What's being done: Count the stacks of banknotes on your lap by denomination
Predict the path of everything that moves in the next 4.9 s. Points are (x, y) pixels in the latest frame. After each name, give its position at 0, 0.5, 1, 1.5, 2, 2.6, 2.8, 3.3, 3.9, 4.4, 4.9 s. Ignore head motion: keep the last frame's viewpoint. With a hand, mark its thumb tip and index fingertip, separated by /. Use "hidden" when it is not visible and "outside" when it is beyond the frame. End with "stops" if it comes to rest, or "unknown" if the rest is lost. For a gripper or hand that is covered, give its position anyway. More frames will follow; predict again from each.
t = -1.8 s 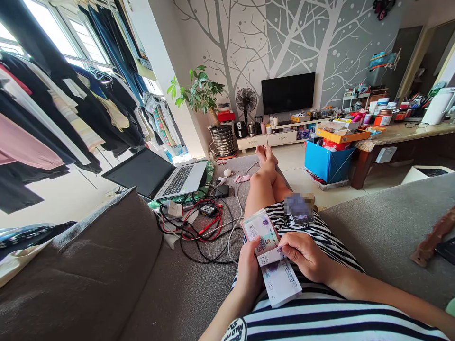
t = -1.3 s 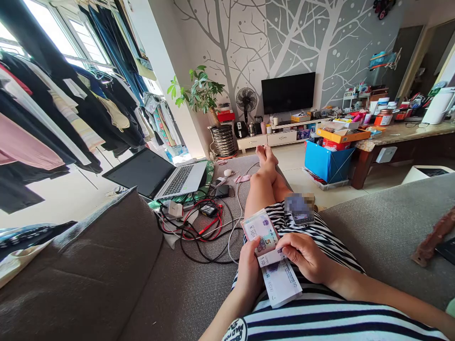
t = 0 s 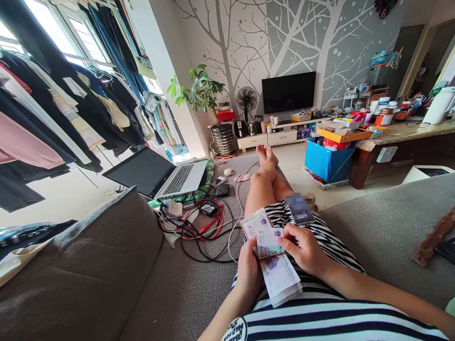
right hand: (278, 238)/(286, 247) (278, 247)/(283, 253) (281, 245)/(283, 255) (281, 247)/(283, 257) (288, 248)/(284, 263) (274, 233)/(283, 243) (274, 234)/(283, 243) (276, 240)/(282, 247) (273, 243)/(279, 248) (281, 251)/(281, 257) (280, 250)/(278, 256)

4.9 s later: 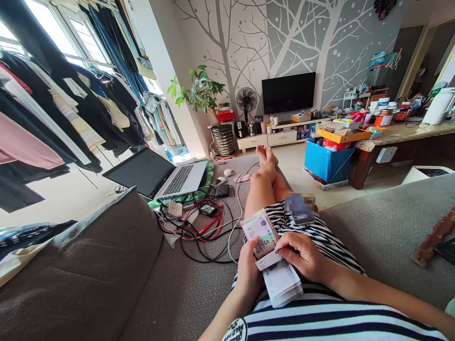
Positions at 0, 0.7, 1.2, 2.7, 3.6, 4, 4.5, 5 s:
right hand: (279, 251)/(278, 257) (283, 250)/(282, 261) (283, 250)/(283, 260) (273, 236)/(284, 244) (275, 243)/(281, 249) (275, 244)/(278, 250) (270, 242)/(278, 250) (278, 258)/(276, 263)

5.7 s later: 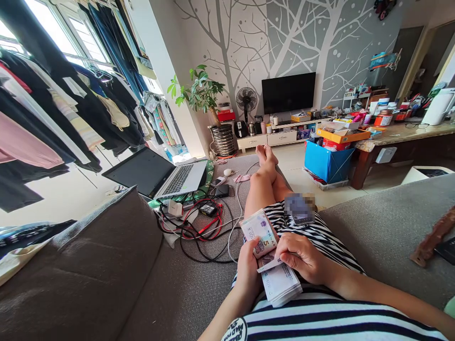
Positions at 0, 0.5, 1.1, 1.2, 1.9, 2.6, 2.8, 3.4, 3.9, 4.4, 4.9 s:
right hand: (283, 258)/(278, 264) (282, 258)/(279, 264) (280, 259)/(279, 264) (279, 260)/(280, 263) (286, 261)/(286, 270) (272, 233)/(281, 243) (274, 239)/(283, 248) (272, 241)/(278, 247) (273, 244)/(274, 247) (273, 246)/(273, 249) (277, 245)/(277, 255)

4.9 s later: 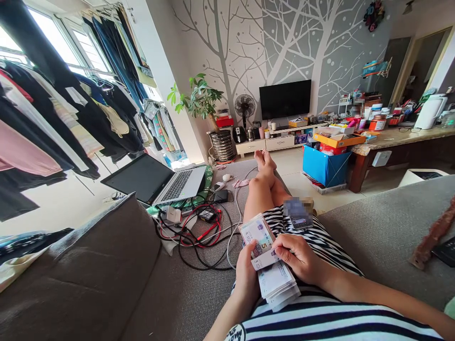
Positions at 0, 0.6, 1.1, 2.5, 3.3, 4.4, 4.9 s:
right hand: (276, 249)/(276, 259) (273, 253)/(275, 262) (273, 254)/(275, 262) (274, 255)/(276, 263) (280, 258)/(282, 271) (272, 249)/(277, 255) (273, 249)/(276, 255)

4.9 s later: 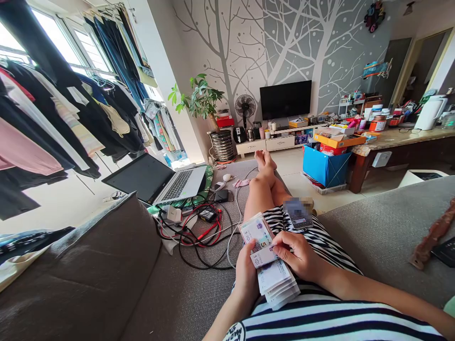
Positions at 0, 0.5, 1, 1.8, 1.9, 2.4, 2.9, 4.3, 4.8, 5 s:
right hand: (273, 248)/(276, 254) (274, 250)/(275, 258) (274, 251)/(276, 259) (273, 251)/(276, 259) (273, 251)/(276, 258) (274, 250)/(275, 257) (274, 250)/(275, 257) (275, 253)/(276, 260) (278, 254)/(279, 266) (282, 248)/(284, 266)

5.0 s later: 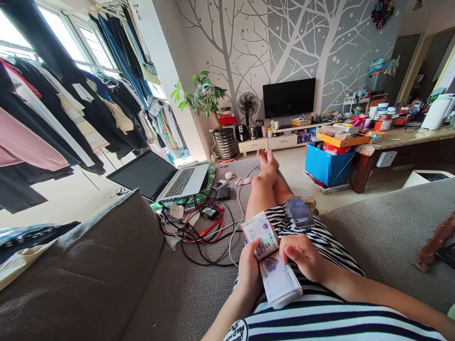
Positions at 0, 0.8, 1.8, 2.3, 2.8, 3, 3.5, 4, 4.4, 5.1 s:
right hand: (285, 246)/(287, 264) (275, 244)/(282, 251) (276, 249)/(278, 256) (276, 248)/(278, 256) (276, 247)/(277, 256) (276, 248)/(277, 256) (276, 248)/(277, 256) (277, 249)/(278, 258) (283, 250)/(281, 264) (276, 238)/(286, 248)

